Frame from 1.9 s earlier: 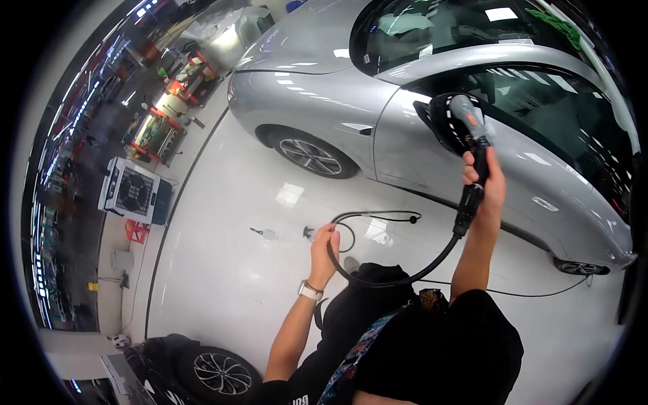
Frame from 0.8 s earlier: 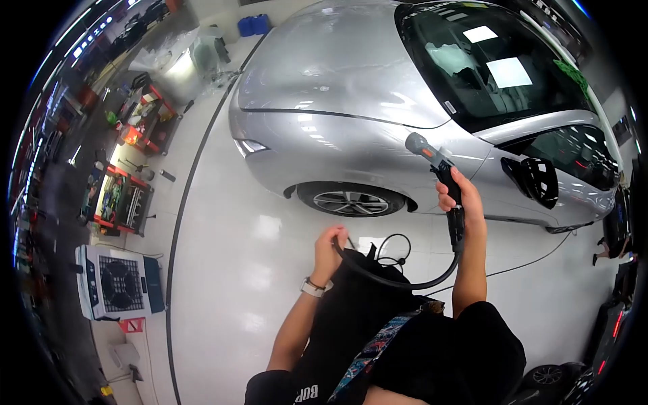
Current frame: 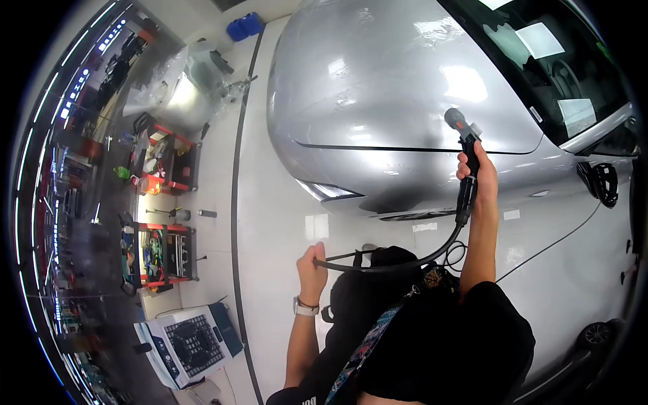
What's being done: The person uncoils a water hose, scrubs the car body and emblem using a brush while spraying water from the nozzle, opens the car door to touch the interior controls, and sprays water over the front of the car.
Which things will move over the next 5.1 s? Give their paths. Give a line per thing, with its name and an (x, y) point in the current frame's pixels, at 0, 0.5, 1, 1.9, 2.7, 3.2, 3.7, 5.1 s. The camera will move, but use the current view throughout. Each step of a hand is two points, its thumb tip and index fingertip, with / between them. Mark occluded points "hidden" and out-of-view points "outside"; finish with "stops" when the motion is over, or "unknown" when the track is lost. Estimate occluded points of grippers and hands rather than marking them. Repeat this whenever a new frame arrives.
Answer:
grey and black spray nozzle: (469, 145) (363, 129) hidden hidden hidden (557, 128) (553, 227) (509, 169)
black water hose: (395, 267) (295, 253) (226, 248) (202, 313) (265, 338) (308, 335) (303, 343) (338, 336)
left hand: (323, 244)/(320, 259) (254, 237)/(254, 245) (231, 235)/(225, 236) (216, 242)/(211, 246) (224, 251)/(222, 252) (229, 251)/(225, 252) (232, 253)/(226, 253) (258, 264)/(252, 263)
right hand: (475, 142)/(463, 146) (374, 124)/(367, 131) unknown

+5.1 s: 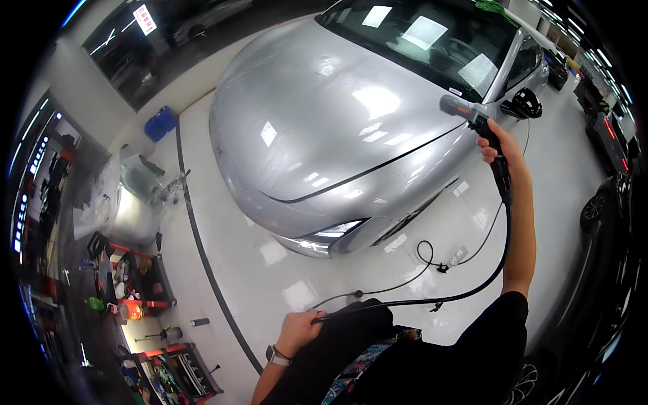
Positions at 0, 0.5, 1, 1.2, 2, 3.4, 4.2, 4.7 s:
grey and black spray nozzle: (480, 124) (444, 94) (383, 54) (358, 23) (211, 40) (138, 89) (138, 132) (161, 157)
black water hose: (456, 297) (430, 296) (316, 335) (275, 335) (230, 345) (212, 345) (218, 350) (226, 354)
left hand: (325, 316)/(317, 320) (309, 321)/(301, 328) (247, 331)/(244, 332) (232, 335)/(232, 334) (219, 338)/(221, 336) (217, 342)/(219, 340) (219, 338)/(221, 335) (218, 337)/(220, 335)
right hand: (488, 121)/(473, 123) (448, 84)/(441, 94) (385, 34)/(382, 51) (354, 2)/(361, 26) (196, 21)/(217, 39) (127, 79)/(140, 89) (127, 126)/(144, 132) (149, 149)/(169, 159)

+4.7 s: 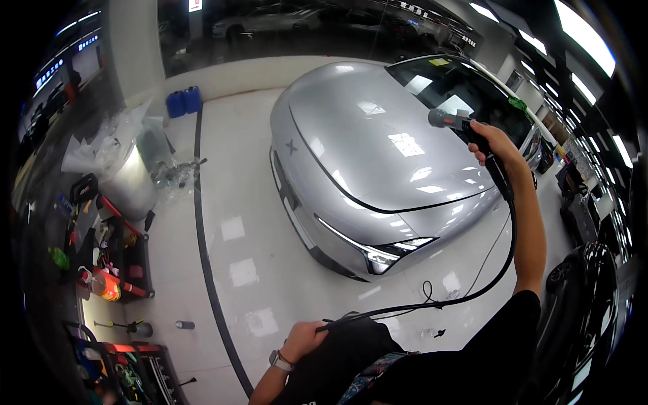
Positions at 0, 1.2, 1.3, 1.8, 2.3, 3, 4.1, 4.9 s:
grey and black spray nozzle: (469, 131) (448, 234) (448, 246) (482, 280) (486, 318) (483, 324) (365, 344) (283, 251)
black water hose: (451, 302) (433, 335) (429, 337) (432, 354) (452, 377) (450, 376) (309, 394) (208, 277)
left hand: (327, 331)/(324, 329) (334, 332)/(330, 331) (334, 332)/(330, 332) (352, 338)/(348, 338) (378, 365)/(373, 366) (388, 379)/(381, 383) (246, 393)/(242, 395) (157, 286)/(155, 291)
right hand: (471, 122)/(466, 135) (454, 231)/(451, 243) (455, 242)/(452, 254) (486, 281)/(479, 289) (490, 318)/(483, 325) (488, 326)/(478, 328) (359, 353)/(362, 341) (278, 250)/(284, 247)

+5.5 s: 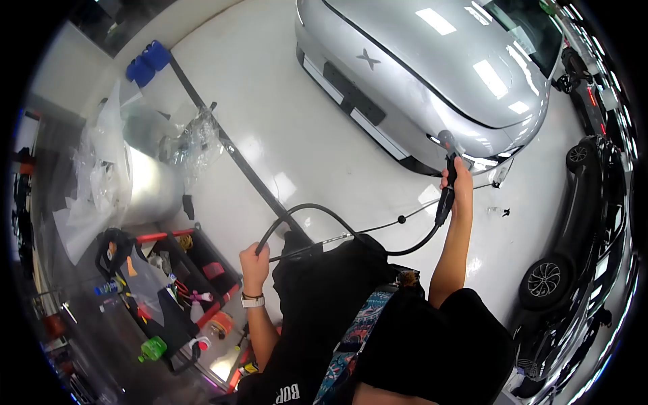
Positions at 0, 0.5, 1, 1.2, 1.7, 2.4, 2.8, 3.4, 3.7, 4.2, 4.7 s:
grey and black spray nozzle: (452, 159) (372, 120) (312, 69) (292, 50) (287, 48) outside outside outside outside outside outside
black water hose: (336, 217) (244, 169) (231, 95) (233, 84) (231, 70) (207, 40) (207, 22) outside outside outside outside
left hand: (264, 245)/(262, 255) (190, 195)/(190, 209) (193, 118)/(194, 128) (199, 104)/(200, 110) (208, 85)/(209, 87) (182, 70)/(184, 70) (181, 60)/(183, 60) (180, 42)/(181, 44) (189, 31)/(191, 31) (202, 13)/(202, 12) outside
right hand: (457, 156)/(446, 160) (379, 116)/(369, 120) (318, 66)/(311, 73) (295, 50)/(290, 59) (287, 44)/(284, 52) outside outside outside outside outside outside

